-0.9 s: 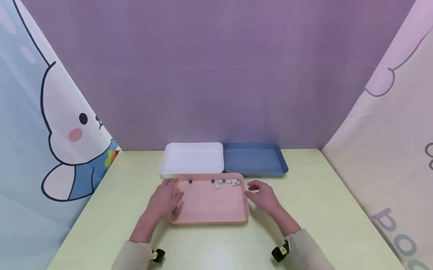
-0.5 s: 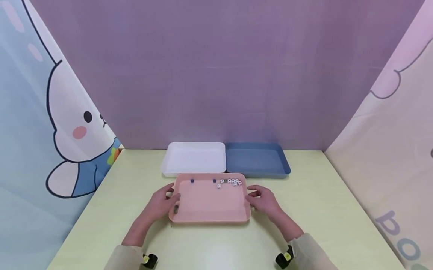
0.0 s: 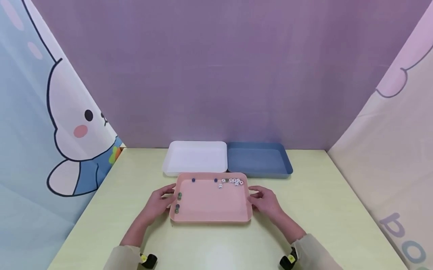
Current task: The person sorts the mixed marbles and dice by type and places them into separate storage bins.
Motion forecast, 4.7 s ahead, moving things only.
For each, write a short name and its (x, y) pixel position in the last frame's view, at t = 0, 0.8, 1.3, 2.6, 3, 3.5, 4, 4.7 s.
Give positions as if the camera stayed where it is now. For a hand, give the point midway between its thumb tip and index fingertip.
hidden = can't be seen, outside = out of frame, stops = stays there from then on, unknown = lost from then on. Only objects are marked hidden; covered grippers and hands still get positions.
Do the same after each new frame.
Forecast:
pink tray: (211, 197) (219, 198) (225, 197) stops
left hand: (175, 191) (183, 190) (189, 189) stops
right hand: (247, 195) (255, 194) (261, 194) (261, 193) (257, 184) (235, 180) stops

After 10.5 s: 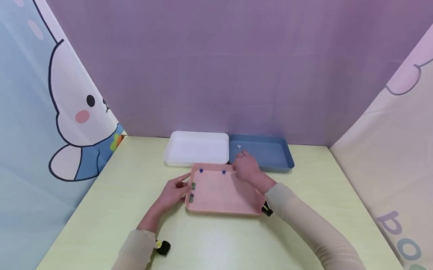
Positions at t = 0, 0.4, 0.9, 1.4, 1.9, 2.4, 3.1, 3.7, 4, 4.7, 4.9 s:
small white die: hidden hidden hidden (229, 163) (242, 146) (248, 140) (252, 138) (250, 138) (248, 141) (247, 149) (247, 149)
right hand: (236, 173) (237, 173) (235, 174) (228, 165) (240, 148) (247, 141) (250, 140) (249, 139) (247, 141) stops

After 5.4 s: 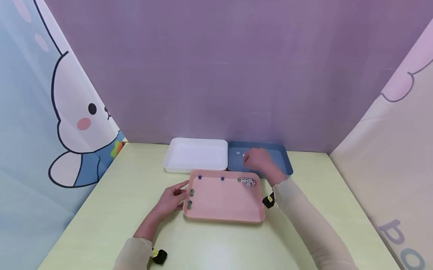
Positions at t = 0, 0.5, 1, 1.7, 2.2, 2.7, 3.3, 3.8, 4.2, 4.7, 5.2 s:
small white die: (242, 180) hidden hidden hidden (238, 176) (240, 161) (247, 146) (253, 143) (253, 143) (254, 145) (253, 147)
right hand: (247, 165) (244, 178) (243, 176) (242, 182) (237, 176) (238, 162) (246, 148) (252, 144) (251, 143) (253, 146) (252, 148)

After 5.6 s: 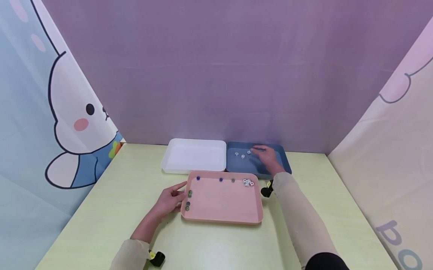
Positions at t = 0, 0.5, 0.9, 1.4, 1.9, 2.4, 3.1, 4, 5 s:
right hand: (251, 149) (251, 149) (249, 151) (243, 158) (243, 176) (246, 181) (245, 176) (235, 178) (225, 181)

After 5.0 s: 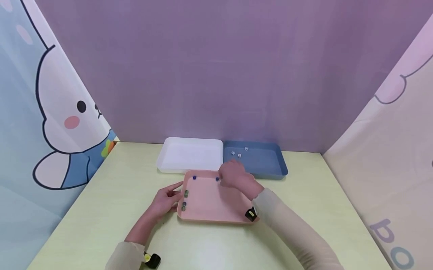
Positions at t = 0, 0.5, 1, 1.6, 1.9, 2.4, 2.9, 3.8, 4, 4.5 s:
small white die: hidden (216, 168) (225, 156) (239, 147) (247, 145) (254, 146) (255, 146) (254, 150) (251, 153) (251, 153)
right hand: (222, 181) (214, 171) (224, 158) (238, 149) (245, 146) (253, 146) (254, 147) (254, 150) stops

